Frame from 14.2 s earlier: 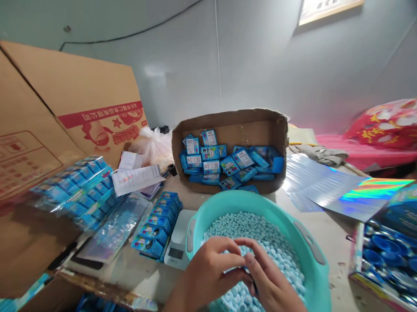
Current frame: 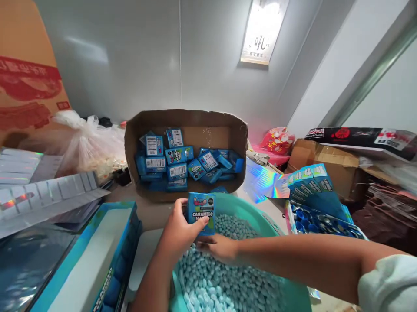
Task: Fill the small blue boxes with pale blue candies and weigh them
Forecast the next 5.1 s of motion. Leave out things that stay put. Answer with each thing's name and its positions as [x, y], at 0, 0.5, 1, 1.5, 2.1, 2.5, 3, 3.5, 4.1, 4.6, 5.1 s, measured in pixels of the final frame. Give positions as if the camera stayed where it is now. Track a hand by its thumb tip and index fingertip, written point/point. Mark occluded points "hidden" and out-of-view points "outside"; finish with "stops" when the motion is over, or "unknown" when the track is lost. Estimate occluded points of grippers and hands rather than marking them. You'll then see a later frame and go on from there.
small blue candy box: [201, 213] [201, 212] [195, 212] [209, 220] [225, 221] [227, 230] [227, 236] [227, 232] [229, 233] [232, 237] [229, 234]
handful of pale blue candies: hidden hidden hidden [241, 257] [258, 232] [250, 202] [241, 205] [244, 205] stops
left hand: [205, 215]/[193, 202] [204, 225]/[196, 209] [203, 220]/[192, 211] [220, 228]/[204, 223] [230, 234]/[223, 212] [226, 244]/[228, 228] [231, 248]/[231, 235] [231, 244]/[225, 228] [232, 242]/[226, 226] [231, 248]/[230, 223] [231, 245]/[230, 220]
right hand: [195, 247]/[196, 252] [197, 245]/[198, 267] unknown

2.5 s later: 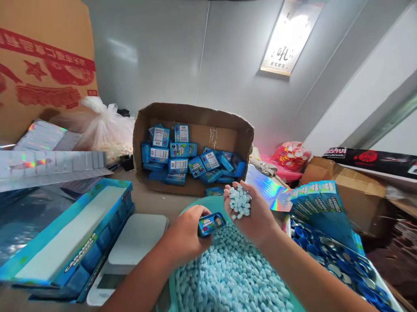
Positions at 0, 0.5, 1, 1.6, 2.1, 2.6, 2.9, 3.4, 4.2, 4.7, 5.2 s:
small blue candy box: [212, 224] [211, 231] [211, 227] [213, 229] [215, 233] [213, 230] [213, 229] [213, 230] [214, 230] [214, 229] [215, 233]
handful of pale blue candies: [240, 201] [232, 204] stops
left hand: [208, 237]/[213, 223] [211, 243]/[214, 230] [214, 239]/[210, 223] [214, 237]/[211, 221] [213, 244]/[216, 220] [213, 240]/[217, 216] [213, 239]/[217, 218] [213, 239]/[218, 217] [216, 242]/[219, 218] [214, 242]/[219, 219] [216, 247]/[223, 226]
right hand: [238, 185]/[238, 184] [229, 189]/[227, 189] [233, 188]/[232, 189] [234, 187]/[231, 191] [232, 188]/[229, 191] [231, 187]/[230, 192] [232, 187]/[230, 193] [232, 187]/[229, 194] [233, 188]/[232, 197] stops

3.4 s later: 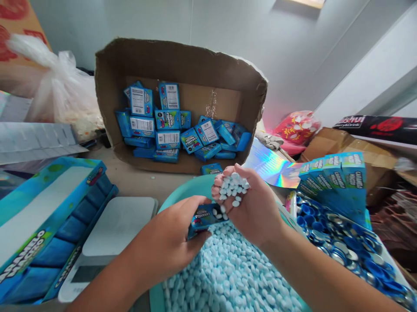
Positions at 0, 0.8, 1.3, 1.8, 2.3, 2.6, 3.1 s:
small blue candy box: [207, 218] [208, 220] [207, 219] [209, 224] [208, 227] [207, 223] [209, 221]
left hand: [206, 230]/[213, 202] [210, 235]/[215, 205] [207, 235]/[214, 205] [210, 242]/[219, 214] [209, 243]/[215, 211] [209, 238]/[213, 207] [206, 235]/[213, 206]
right hand: [234, 164]/[230, 175] [235, 165]/[234, 179] [235, 165]/[233, 178] [237, 165]/[236, 179] [239, 164]/[236, 178] stops

